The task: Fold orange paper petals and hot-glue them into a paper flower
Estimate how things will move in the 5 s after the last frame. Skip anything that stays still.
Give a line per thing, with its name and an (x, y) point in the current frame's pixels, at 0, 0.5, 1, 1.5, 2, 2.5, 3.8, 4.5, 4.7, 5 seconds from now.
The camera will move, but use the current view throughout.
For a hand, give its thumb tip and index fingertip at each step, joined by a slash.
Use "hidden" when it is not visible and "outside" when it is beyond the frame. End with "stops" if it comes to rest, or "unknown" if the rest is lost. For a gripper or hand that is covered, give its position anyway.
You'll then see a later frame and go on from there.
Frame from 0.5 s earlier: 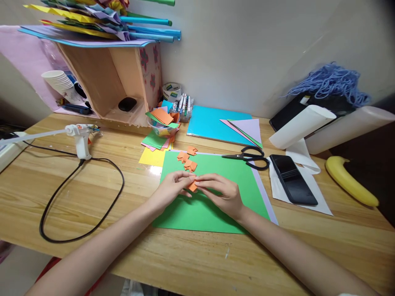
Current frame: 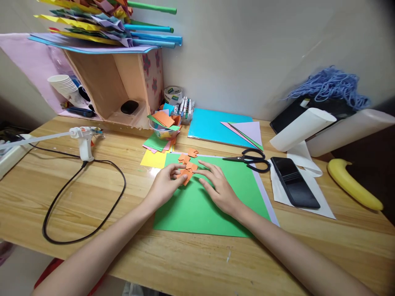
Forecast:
folded orange paper petal: (186, 177) (183, 172) (189, 180) (188, 180) (192, 182) (194, 184) (194, 188) (193, 190) (192, 190) (190, 186)
folded orange paper petal: (192, 167) (194, 177) (199, 177) (200, 180) (205, 178) (204, 182) (202, 186) (201, 189) (200, 187) (199, 187)
left hand: (190, 175)/(186, 169) (185, 170)/(182, 164) (194, 177)/(189, 170) (195, 182)/(190, 171) (198, 185)/(192, 174) (200, 188)/(194, 177) (200, 183)/(193, 176) (201, 189)/(193, 179) (200, 189)/(196, 179) (198, 187)/(197, 181)
right hand: (202, 180)/(194, 174) (201, 185)/(195, 185) (208, 182)/(202, 181) (203, 184)/(202, 171) (204, 179)/(207, 172) (202, 184)/(205, 176) (202, 182)/(209, 179) (200, 184)/(211, 184) (200, 184)/(206, 182) (201, 183)/(202, 179)

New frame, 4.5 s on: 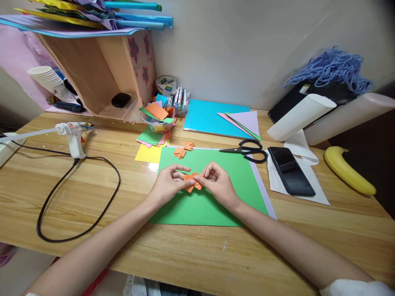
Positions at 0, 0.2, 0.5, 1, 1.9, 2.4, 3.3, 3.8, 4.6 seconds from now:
white hot glue gun: (73, 135) (73, 135) (73, 135) (73, 135) (95, 136) (221, 168) (208, 166) (209, 167) (211, 165)
folded orange paper petal: (189, 183) (188, 183) (186, 180) (101, 178) outside (175, 171) (172, 169) (177, 170) (168, 173)
folded orange paper petal: (197, 182) (195, 181) (194, 180) (111, 174) (9, 197) (179, 171) (179, 167) (181, 168) (175, 173)
left hand: (197, 182)/(189, 172) (196, 182)/(192, 173) (194, 181)/(192, 175) (103, 181)/(109, 176) (1, 208)/(10, 202) (171, 169)/(172, 172) (175, 171)/(175, 173) (171, 172)/(173, 176) (173, 176)/(176, 174)
right hand: (195, 177)/(207, 177) (196, 177)/(202, 175) (196, 177)/(198, 172) (180, 178)/(178, 176) (86, 143)/(89, 153) (209, 181)/(209, 189) (202, 178)/(200, 176) (204, 179)/(200, 176) (205, 176)/(201, 175)

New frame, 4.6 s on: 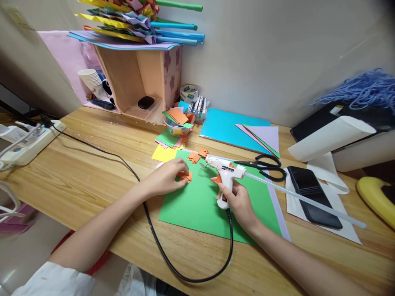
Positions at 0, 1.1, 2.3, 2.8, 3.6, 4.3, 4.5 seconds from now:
white hot glue gun: (226, 173) (222, 175) (213, 185) (210, 183) (210, 184) (215, 182) (224, 177)
left hand: (186, 178)/(189, 177) (183, 174)/(183, 177) stops
right hand: (218, 183)/(213, 182) (215, 184)/(211, 182) (210, 194)/(209, 203) (207, 193)/(210, 205) (207, 193)/(214, 209) (211, 189)/(216, 204) (222, 184)/(216, 200)

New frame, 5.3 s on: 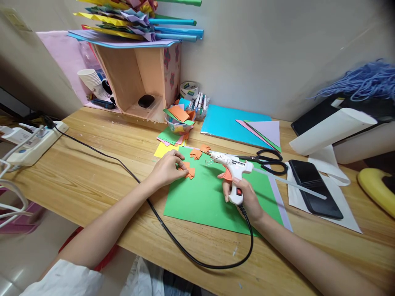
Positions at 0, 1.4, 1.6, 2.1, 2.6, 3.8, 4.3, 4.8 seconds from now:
white hot glue gun: (235, 169) (239, 166) (231, 164) (136, 136) (128, 135) stops
folded orange paper petal: (191, 173) (189, 167) (188, 167) (188, 167) (188, 167) (187, 166) (186, 159) (187, 158)
left hand: (187, 171)/(184, 172) (190, 178)/(186, 162) (181, 156)/(178, 157) (133, 158)/(136, 157) (127, 158)/(129, 160) (188, 168)/(183, 164) (188, 160)/(182, 159) (191, 162)/(186, 160)
right hand: (233, 176)/(218, 177) (237, 174)/(222, 174) (221, 173)/(212, 175) (135, 145)/(139, 143) (129, 146)/(136, 143) (196, 159)/(192, 154) (206, 150)/(206, 163) (197, 157)/(199, 161)

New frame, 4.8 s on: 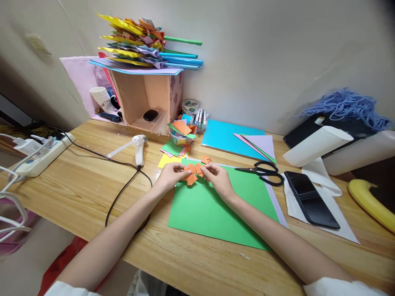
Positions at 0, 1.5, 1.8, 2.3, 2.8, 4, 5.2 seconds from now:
white hot glue gun: (139, 146) (139, 146) (139, 146) (139, 146) (139, 146) (232, 170) (233, 184)
folded orange paper petal: (191, 179) (193, 181) (193, 181) (192, 182) (181, 180) (193, 178) (191, 178)
folded orange paper petal: (191, 169) (190, 171) (190, 172) (189, 172) (179, 171) (196, 177) (195, 174)
folded orange paper petal: (199, 169) (198, 172) (197, 172) (196, 173) (189, 171) (199, 177) (200, 181)
left hand: (195, 173)/(189, 171) (197, 175)/(190, 172) (197, 175)/(189, 172) (196, 175)/(190, 172) (184, 175)/(182, 175) (188, 176)/(188, 179) (194, 181)/(194, 184)
right hand: (201, 168)/(202, 172) (200, 170)/(202, 171) (200, 170)/(202, 171) (198, 171)/(201, 172) (202, 163)/(197, 164) (224, 182)/(220, 184) (226, 195)/(223, 197)

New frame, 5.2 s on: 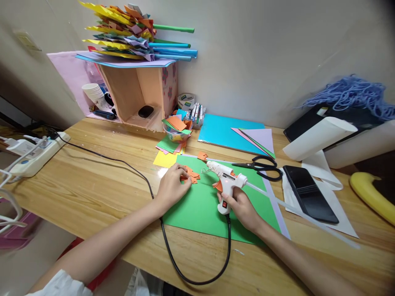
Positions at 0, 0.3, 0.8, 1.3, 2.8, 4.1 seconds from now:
right hand: (221, 192)/(218, 194) (221, 193)/(222, 203) (221, 193)/(221, 203) (220, 191)/(220, 201) (221, 189)/(223, 200) (233, 182)/(221, 189)

